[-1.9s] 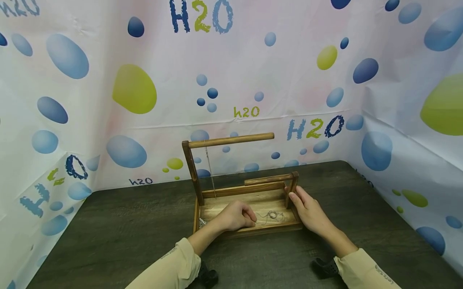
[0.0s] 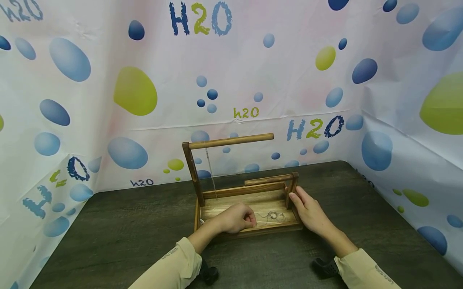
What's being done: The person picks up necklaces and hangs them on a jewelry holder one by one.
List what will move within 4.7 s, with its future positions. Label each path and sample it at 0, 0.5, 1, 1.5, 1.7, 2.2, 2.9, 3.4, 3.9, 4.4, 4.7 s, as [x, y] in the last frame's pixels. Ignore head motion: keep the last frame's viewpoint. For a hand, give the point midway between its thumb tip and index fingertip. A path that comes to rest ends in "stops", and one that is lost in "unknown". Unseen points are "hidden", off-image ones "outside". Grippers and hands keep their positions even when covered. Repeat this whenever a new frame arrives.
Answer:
silver chain necklace with round pendant: hidden hidden [251, 222] [250, 221] [250, 220] [250, 219] [248, 217] [246, 218] [246, 216] [242, 212] [239, 209]
left hand: [254, 227] [256, 225] [257, 216] [258, 208] [257, 205] [257, 198] [258, 193] [253, 191] [248, 186] [244, 179] [243, 175]

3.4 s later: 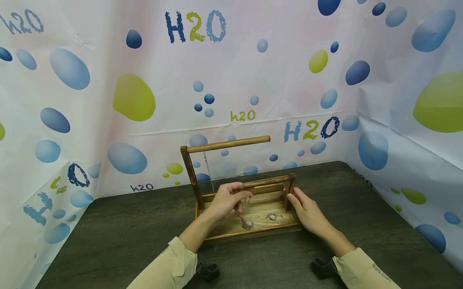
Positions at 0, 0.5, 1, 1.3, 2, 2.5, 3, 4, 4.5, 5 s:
silver chain necklace with round pendant: [245, 219] [244, 218] [241, 213] [237, 210] [233, 200] [233, 196] [234, 192] [236, 187] [233, 186] [235, 183]
left hand: [251, 192] [246, 187] [242, 181] [241, 177] [240, 167] [241, 162] [243, 157] [244, 148] [243, 145] [243, 143]

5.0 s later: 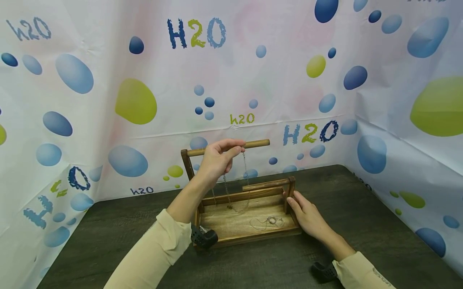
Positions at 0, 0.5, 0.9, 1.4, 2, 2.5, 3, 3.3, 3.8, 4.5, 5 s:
silver chain necklace with round pendant: [235, 185] [236, 183] [239, 182] [242, 179] [246, 178] [249, 177] [261, 175] [263, 176] [266, 174] [264, 175] [256, 177]
left hand: [243, 146] [245, 144] [247, 144] [250, 143] [255, 141] [261, 141] [272, 139] [277, 138] [274, 134] [268, 136] [260, 138]

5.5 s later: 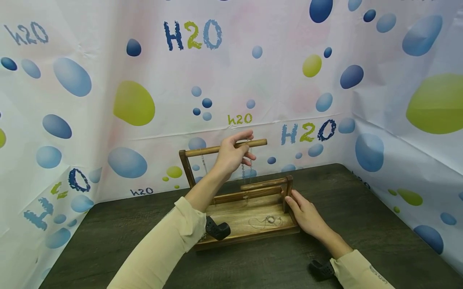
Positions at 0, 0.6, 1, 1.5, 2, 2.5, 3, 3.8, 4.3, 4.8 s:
silver chain necklace with round pendant: [247, 176] [237, 176] [227, 176] [223, 175] [221, 177] [222, 181] stops
left hand: [250, 139] [237, 139] [227, 138] [222, 139] [220, 143] [222, 152] [222, 160] [224, 175] [222, 183] [227, 191]

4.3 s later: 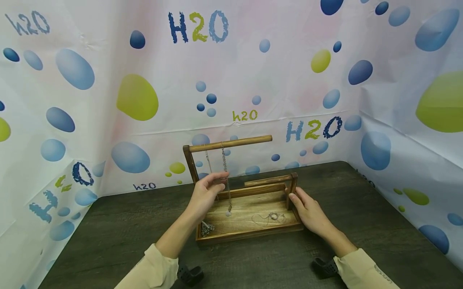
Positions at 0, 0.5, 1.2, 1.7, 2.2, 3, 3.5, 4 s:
left hand: [226, 180] [231, 189] [255, 197] [267, 201] [275, 206] [281, 215] [281, 214] [277, 217]

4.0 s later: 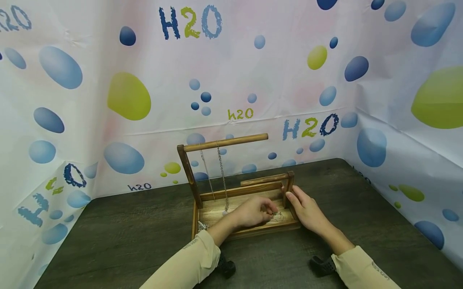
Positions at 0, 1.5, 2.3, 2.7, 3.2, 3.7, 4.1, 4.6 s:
thin necklace with ring pendant: [276, 215] [278, 216] [273, 215] [269, 213] [261, 209] [259, 208] [259, 206] [253, 201]
left hand: [274, 217] [276, 218] [276, 207] [271, 200] [261, 186] [252, 184] [250, 179] [249, 173]

